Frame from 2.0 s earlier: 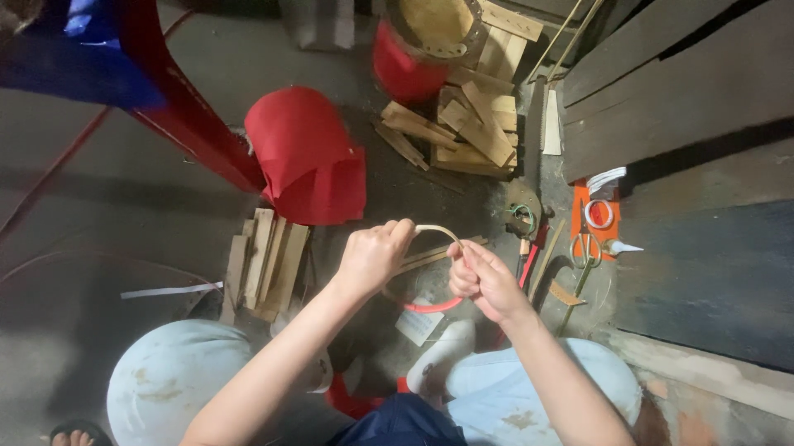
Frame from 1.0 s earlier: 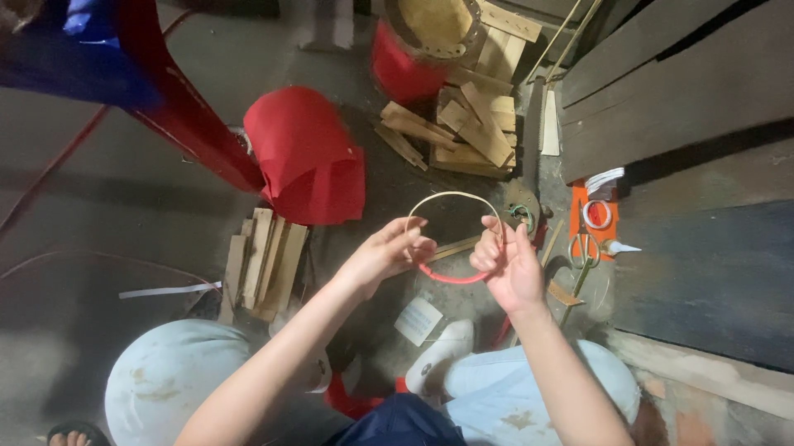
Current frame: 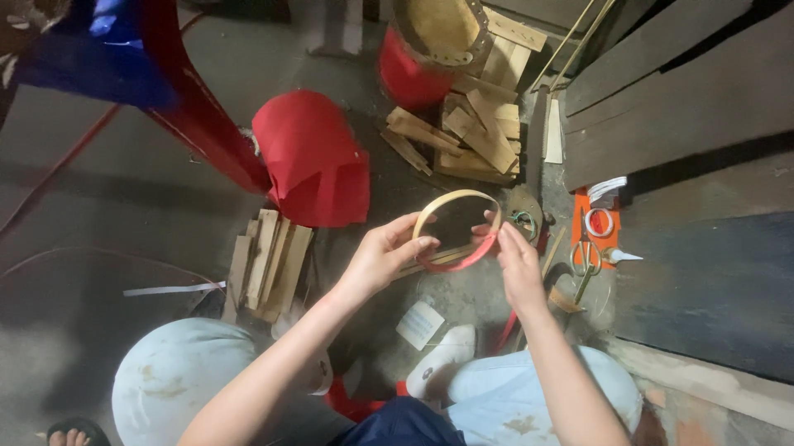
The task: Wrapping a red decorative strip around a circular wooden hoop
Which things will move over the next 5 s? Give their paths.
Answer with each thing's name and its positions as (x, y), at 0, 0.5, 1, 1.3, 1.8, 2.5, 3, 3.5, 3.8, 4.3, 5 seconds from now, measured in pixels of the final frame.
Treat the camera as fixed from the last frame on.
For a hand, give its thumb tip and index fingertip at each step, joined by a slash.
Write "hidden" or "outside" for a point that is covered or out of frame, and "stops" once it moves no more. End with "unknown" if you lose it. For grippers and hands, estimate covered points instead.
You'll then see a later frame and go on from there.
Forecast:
wooden hoop partly wrapped in red: (458, 230) (466, 240) (477, 245) (467, 263) (471, 291) (450, 267) (447, 266) (442, 262) (436, 255) stops
left hand: (432, 246)/(436, 216) (443, 259)/(444, 227) (428, 242)/(446, 261) (452, 268)/(456, 274) (448, 262)/(449, 267) (445, 261)/(452, 271) (447, 260)/(453, 268) (439, 262)/(450, 272) (440, 259)/(441, 273) (437, 258)/(449, 260) (440, 269)/(439, 282)
right hand: (505, 238)/(490, 220) (502, 235)/(490, 243) (483, 242)/(467, 241) (454, 248)/(444, 251) (452, 255)/(456, 255) (458, 258)/(458, 264) (465, 261)/(468, 273) (455, 266)/(453, 266) (445, 269)/(443, 266) (448, 272)/(451, 266) (443, 267)/(441, 257)

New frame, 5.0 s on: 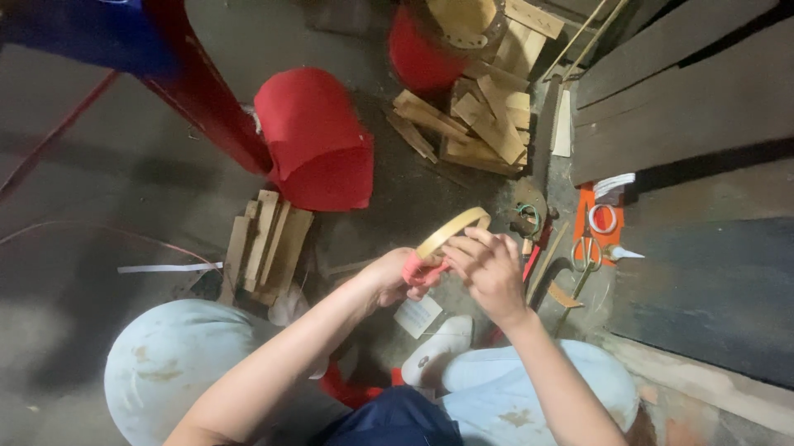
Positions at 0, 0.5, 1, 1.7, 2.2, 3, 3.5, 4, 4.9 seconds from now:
wooden hoop partly wrapped in red: (445, 245) (466, 213) (431, 230) (428, 248) (429, 246) (448, 251) (452, 251) (465, 250) (438, 223)
left hand: (442, 260)/(441, 273) (449, 248)/(455, 237) (442, 237)/(443, 238) (443, 240)/(445, 244) (452, 249)/(456, 247) (454, 248)/(460, 249) (455, 260)/(456, 248) (458, 261)/(462, 247) (452, 256)/(454, 245)
right hand: (447, 258)/(445, 248) (456, 248)/(457, 245) (444, 261)/(446, 253) (443, 263)/(444, 268) (448, 260)/(448, 260) (448, 262)/(447, 261) (452, 265)/(444, 265) (455, 262)/(452, 268) (451, 261)/(453, 252)

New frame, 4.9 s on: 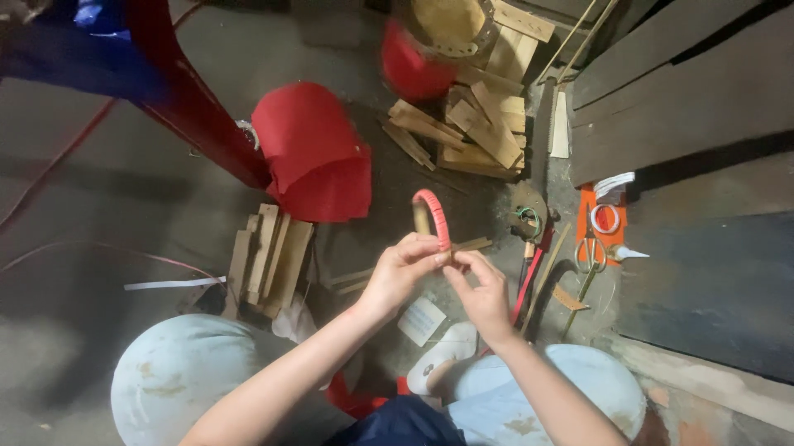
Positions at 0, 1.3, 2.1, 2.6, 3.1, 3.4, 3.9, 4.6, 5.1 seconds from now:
wooden hoop partly wrapped in red: (432, 229) (454, 237) (467, 229) (489, 224) (452, 223) (452, 222) (445, 223) (442, 226) (417, 234)
left hand: (447, 261)/(448, 250) (433, 243)/(444, 241) (400, 223)/(398, 199) unknown
right hand: (446, 266)/(448, 257) (505, 233)/(509, 212) (507, 222)/(495, 214) (505, 221)/(493, 215) (438, 257)/(439, 246) (437, 257)/(436, 249) (432, 259)/(431, 249) (429, 261)/(427, 252) (411, 274)/(405, 269)

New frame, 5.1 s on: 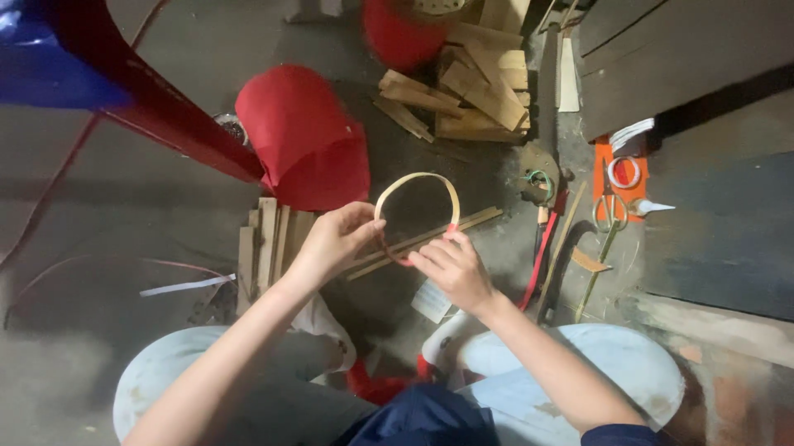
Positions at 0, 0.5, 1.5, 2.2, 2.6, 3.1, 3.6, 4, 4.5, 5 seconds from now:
wooden hoop partly wrapped in red: (417, 219) (413, 208) (411, 231) (396, 212) (397, 214) (423, 245) (429, 249) (474, 223) (421, 224) (424, 233)
left hand: (388, 229)/(385, 218) (373, 214)/(377, 208) (391, 232)/(388, 225) (391, 220)/(389, 217) (376, 211)/(379, 201) (397, 223)/(401, 216) (392, 224)/(386, 227) (374, 205)/(359, 212) (386, 221)/(383, 217) (396, 201)/(392, 228)
right hand: (414, 261)/(408, 256) (461, 216)/(469, 185) (443, 229)/(453, 204) (397, 246)/(397, 252) (442, 258)/(428, 254) (455, 245)/(448, 235) (457, 246)/(450, 239) (495, 234)/(492, 224) (446, 235)/(444, 224) (446, 239)/(444, 228)

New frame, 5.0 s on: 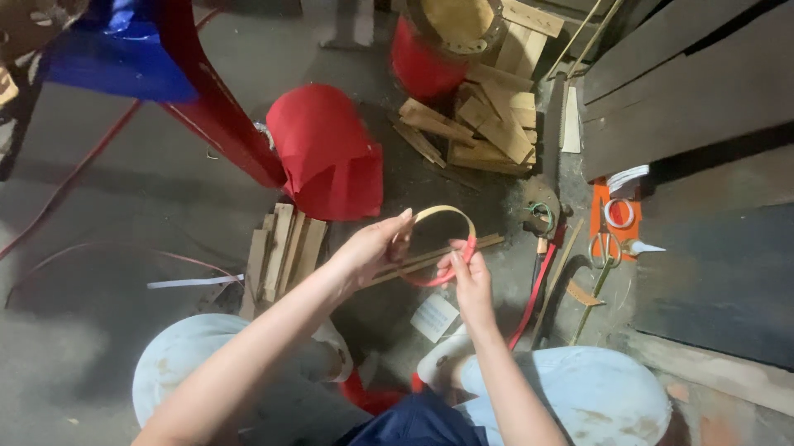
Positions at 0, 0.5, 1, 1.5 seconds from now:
wooden hoop partly wrapped in red: (435, 245) (421, 246) (416, 242) (398, 225)
left hand: (414, 212)/(409, 237) (410, 222)/(394, 235) (403, 208)/(393, 226) (381, 185)/(363, 206)
right hand: (454, 254)/(453, 244) (441, 260)/(442, 248) (451, 242)/(446, 234) (425, 243)/(421, 229)

